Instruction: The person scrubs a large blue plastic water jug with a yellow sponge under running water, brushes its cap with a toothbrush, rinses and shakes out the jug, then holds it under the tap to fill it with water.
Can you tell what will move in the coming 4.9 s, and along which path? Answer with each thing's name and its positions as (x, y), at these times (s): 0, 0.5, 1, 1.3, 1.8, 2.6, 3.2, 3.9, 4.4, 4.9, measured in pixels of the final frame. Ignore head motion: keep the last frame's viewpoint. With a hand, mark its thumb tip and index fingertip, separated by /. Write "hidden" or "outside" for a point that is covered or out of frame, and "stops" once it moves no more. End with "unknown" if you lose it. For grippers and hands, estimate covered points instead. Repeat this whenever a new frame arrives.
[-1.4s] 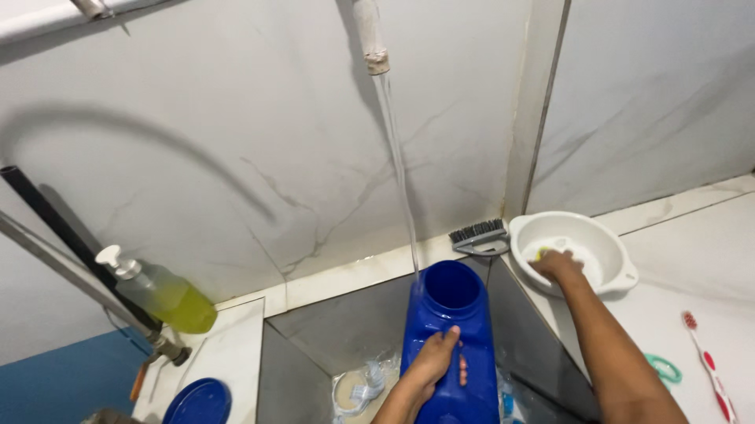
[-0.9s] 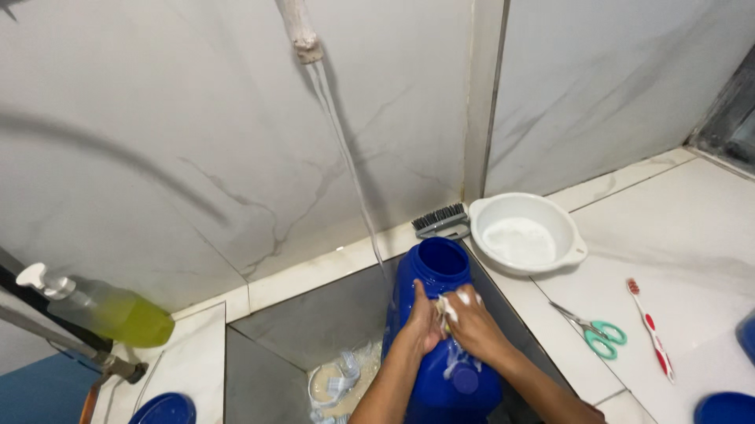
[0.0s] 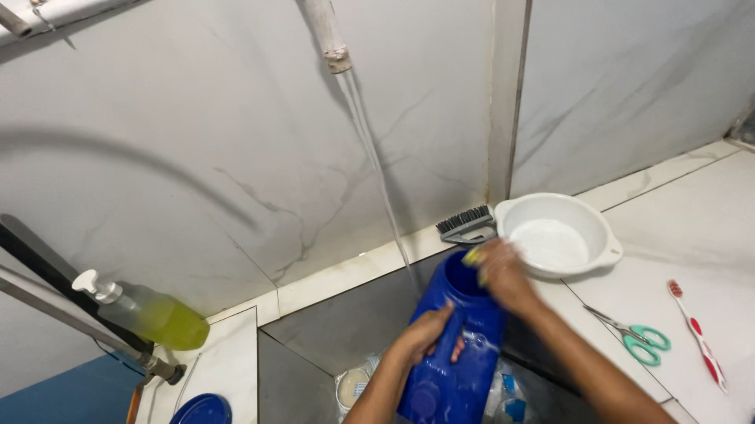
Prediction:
dark blue plastic water jug: (454, 347) (497, 362) stops
yellow sponge: (475, 257) (561, 236) stops
round blue jug cap: outside outside outside outside outside outside outside (686, 371) outside hidden
left hand: (446, 299)/(465, 333) (479, 328)/(487, 346) (411, 251)/(417, 244) (399, 227)/(404, 230) (540, 277)/(545, 265) outside/(733, 421) outside outside/(691, 330) outside unknown
right hand: (488, 252)/(479, 252) (382, 251)/(384, 265) (392, 244)/(392, 251) (387, 238)/(384, 234) (748, 422)/(733, 405) outside outside outside outside outside

